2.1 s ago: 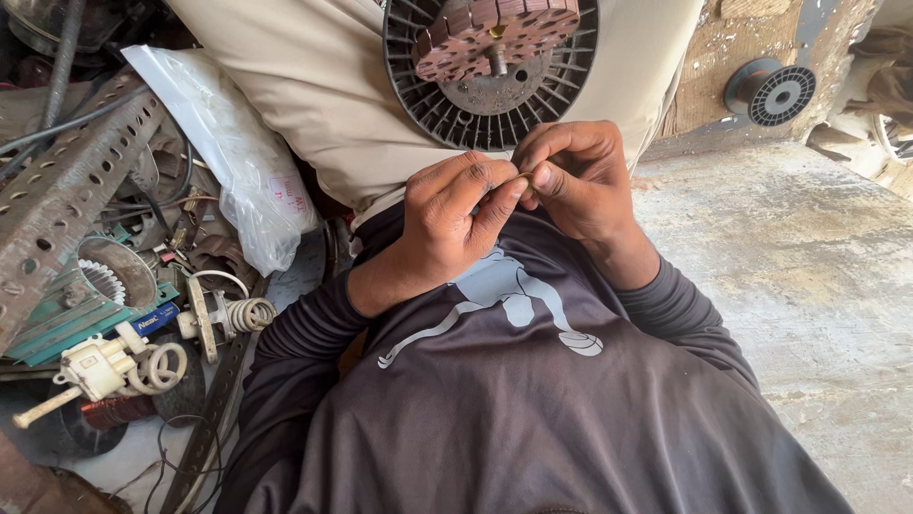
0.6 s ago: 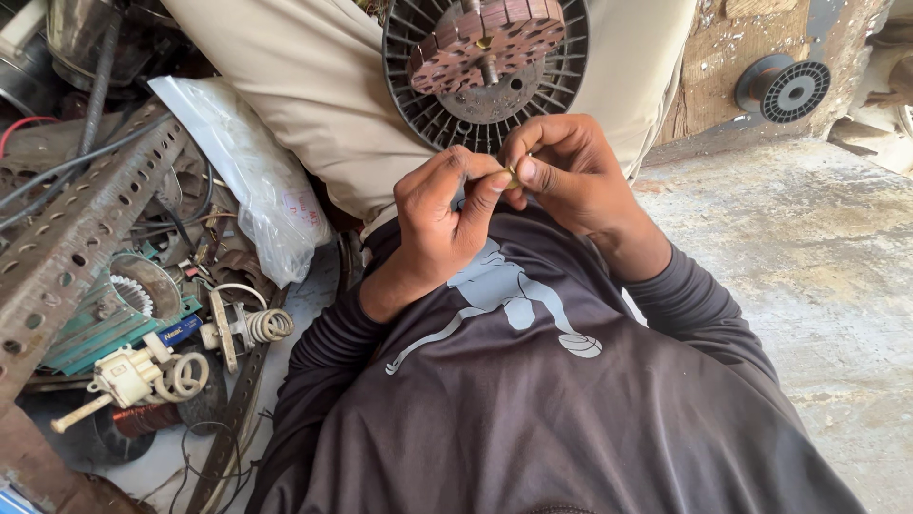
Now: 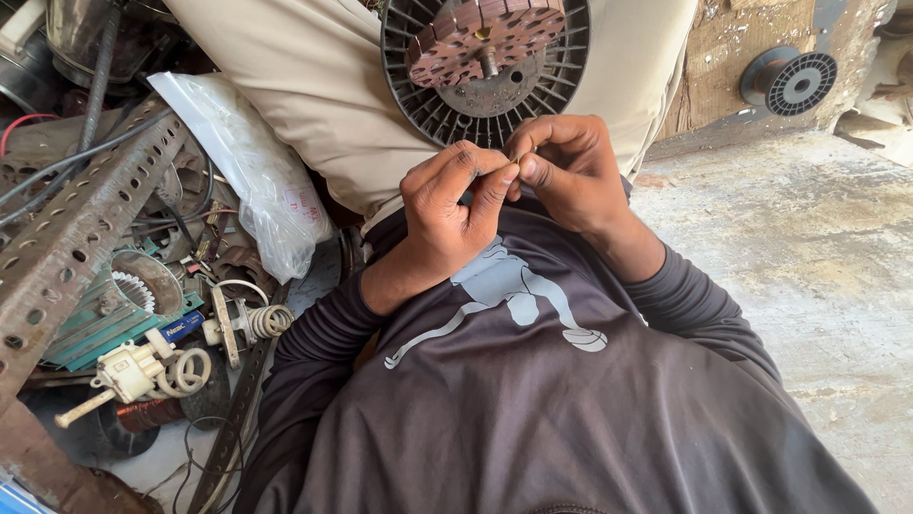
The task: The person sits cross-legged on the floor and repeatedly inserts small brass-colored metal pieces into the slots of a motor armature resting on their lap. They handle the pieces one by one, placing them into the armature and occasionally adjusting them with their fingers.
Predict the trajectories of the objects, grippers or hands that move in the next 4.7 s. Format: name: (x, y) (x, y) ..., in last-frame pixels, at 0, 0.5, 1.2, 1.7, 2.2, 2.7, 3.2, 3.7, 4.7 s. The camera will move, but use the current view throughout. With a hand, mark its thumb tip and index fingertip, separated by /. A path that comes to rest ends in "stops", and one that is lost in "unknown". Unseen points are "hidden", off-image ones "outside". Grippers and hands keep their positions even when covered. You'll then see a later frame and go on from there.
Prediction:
small brass-colored piece: (515, 166) (522, 166) (513, 167) (517, 167) (508, 151) (501, 145) (494, 158) (503, 163) (518, 178)
left hand: (514, 160)/(504, 165) (515, 167)/(509, 173) (508, 168)/(502, 173) (508, 171)/(500, 174) (501, 155)/(496, 154) (490, 157)/(486, 158) (488, 165)/(488, 170) (493, 165)/(490, 177) (513, 181)/(506, 180)
right hand: (525, 168)/(517, 166) (534, 171)/(526, 168) (529, 162)/(517, 164) (520, 169)/(516, 164) (518, 152)/(523, 153) (512, 140)/(511, 136) (505, 164)/(506, 152) (513, 158)/(514, 158) (532, 176)/(528, 164)

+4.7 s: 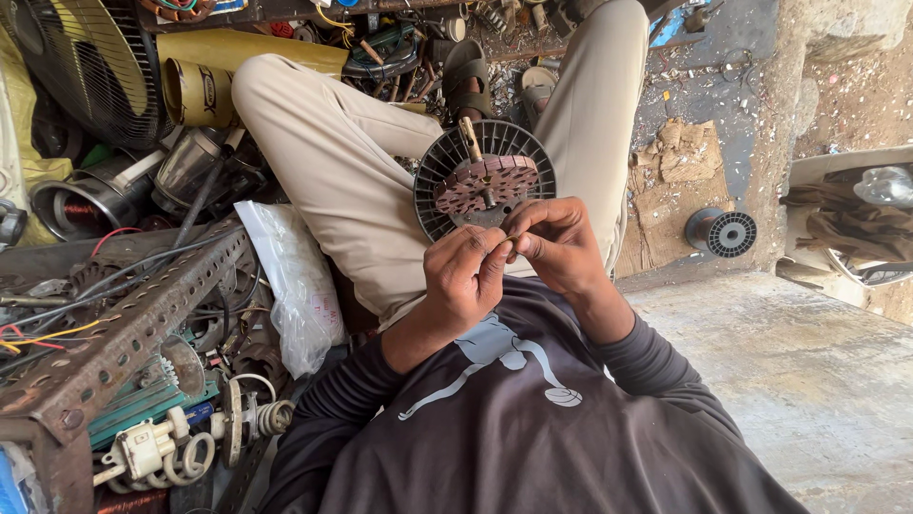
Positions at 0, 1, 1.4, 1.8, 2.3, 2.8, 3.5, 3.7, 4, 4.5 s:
small brass-colored piece: (511, 241) (506, 230) (513, 233) (508, 224) (504, 221) (501, 217) (493, 224) (496, 224) (502, 243) (500, 245)
left hand: (507, 239)/(502, 238) (501, 225)/(496, 233) (509, 229)/(504, 234) (504, 221)/(497, 227) (497, 221)/(491, 221) (495, 214)/(495, 220) (493, 224)/(486, 217) (487, 227)/(480, 220) (497, 239)/(486, 239) (497, 241)/(489, 240)
right hand: (521, 243)/(518, 236) (519, 232)/(511, 231) (521, 239)/(514, 234) (512, 226)/(508, 228) (508, 224)/(501, 222) (502, 222)/(505, 219) (496, 236)/(491, 227) (501, 235)/(499, 226) (510, 236)/(515, 238) (507, 239)/(512, 246)

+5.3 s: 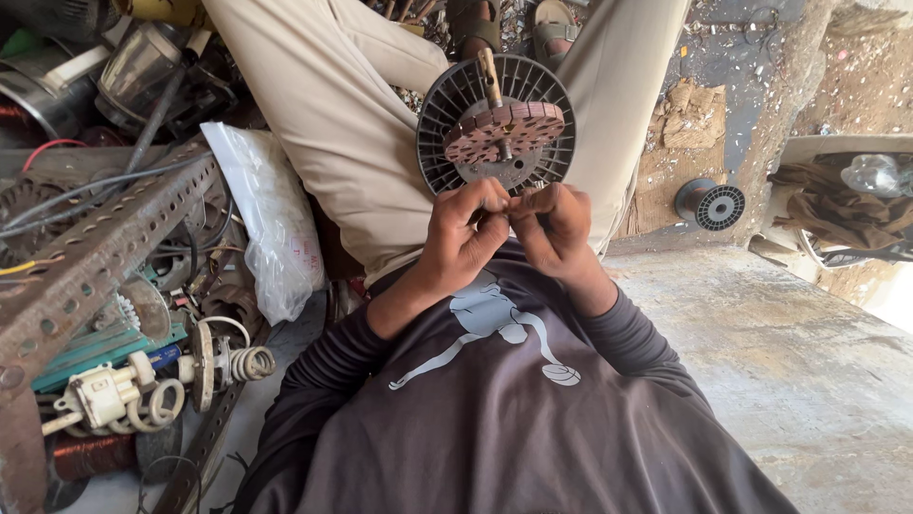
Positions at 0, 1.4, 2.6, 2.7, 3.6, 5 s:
reddish slotted motor armature with shaft: (504, 131) (502, 138) (495, 126) (495, 123) (490, 130) (475, 148)
small brass-colored piece: (509, 208) (497, 157) hidden hidden hidden hidden
left hand: (506, 212)/(498, 211) (486, 150)/(489, 122) (488, 141)/(480, 106) (488, 140)/(480, 106) (489, 161)/(463, 130) (471, 174)/(443, 136)
right hand: (521, 206)/(527, 212) (504, 169)/(521, 160) (500, 140)/(510, 137) (501, 137)/(516, 138) (494, 141)/(510, 103) unknown

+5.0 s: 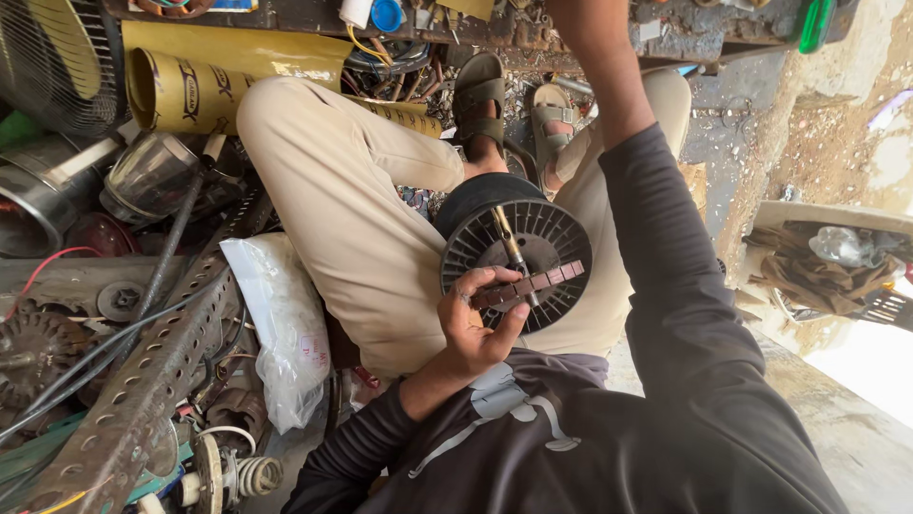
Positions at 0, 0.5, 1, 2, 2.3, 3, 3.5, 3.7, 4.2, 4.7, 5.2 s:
reddish slotted motor armature with shaft: (526, 286) (560, 284) stops
small brass-colored piece: hidden hidden hidden (576, 378) (578, 373) (591, 387) (600, 402) (601, 407) (594, 387) (595, 390) (590, 382)
left hand: (521, 307)/(493, 271) (476, 306)/(451, 276) (478, 328)/(465, 312) (578, 390)/(570, 383) (580, 383)/(572, 380) (596, 398)/(589, 394) (602, 410)/(596, 403) (602, 413)/(597, 407) (600, 397)/(590, 393) (600, 397)/(595, 395) (594, 389)/(584, 388)

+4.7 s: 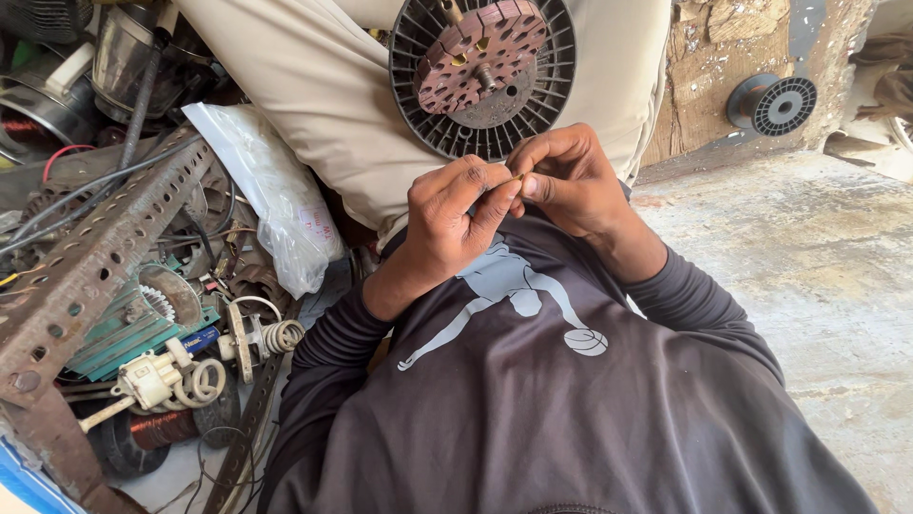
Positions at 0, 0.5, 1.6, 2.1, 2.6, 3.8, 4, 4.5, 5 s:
small brass-colored piece: (519, 178) (519, 176) (505, 158) (495, 152) (500, 149) (490, 202) (481, 198) (494, 196) (496, 198)
left hand: (518, 180)/(512, 178) (516, 177)/(506, 178) (520, 156)/(508, 154) (482, 132)/(492, 144) (495, 154)/(491, 155) (496, 200)/(475, 201) (504, 197)/(484, 198) (492, 191)/(478, 195) (494, 196)/(478, 195)
right hand: (528, 185)/(521, 179) (515, 177)/(522, 182) (517, 155)/(522, 153) (501, 165)/(509, 153) (510, 145)/(511, 137) (502, 204)/(490, 200) (501, 201)/(494, 198) (505, 195)/(502, 188) (501, 194)/(502, 190)

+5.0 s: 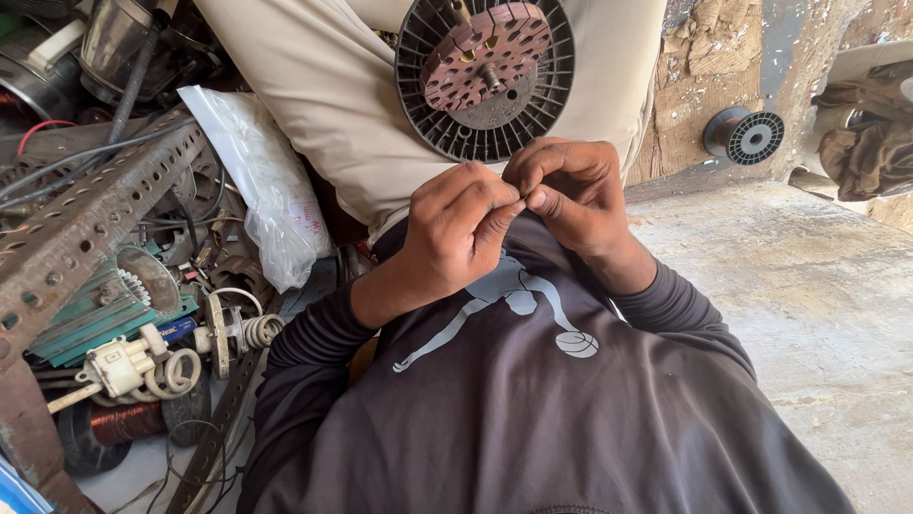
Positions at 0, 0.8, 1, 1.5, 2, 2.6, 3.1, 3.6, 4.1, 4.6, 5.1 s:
small brass-colored piece: (524, 200) (519, 172) (523, 166) (520, 154) (515, 153) (506, 155) (503, 159) (493, 150) (493, 165) stops
left hand: (523, 197)/(508, 196) (517, 169)/(506, 170) (521, 161)/(511, 163) (514, 151)/(503, 156) (511, 149)/(506, 151) (498, 136)/(499, 145) (485, 134)/(502, 140) (482, 157)/(477, 139) (486, 168)/(477, 164) (485, 180)/(478, 179) (473, 174)/(466, 168)
right hand: (529, 196)/(527, 193) (529, 175)/(521, 172) (532, 167)/(523, 162) (529, 160)/(520, 159) (512, 157)/(520, 161) (504, 159)/(500, 160) (518, 152)/(497, 148) (507, 158)/(513, 153) (512, 160)/(513, 160) (508, 168)/(508, 173) (503, 170)/(504, 159)

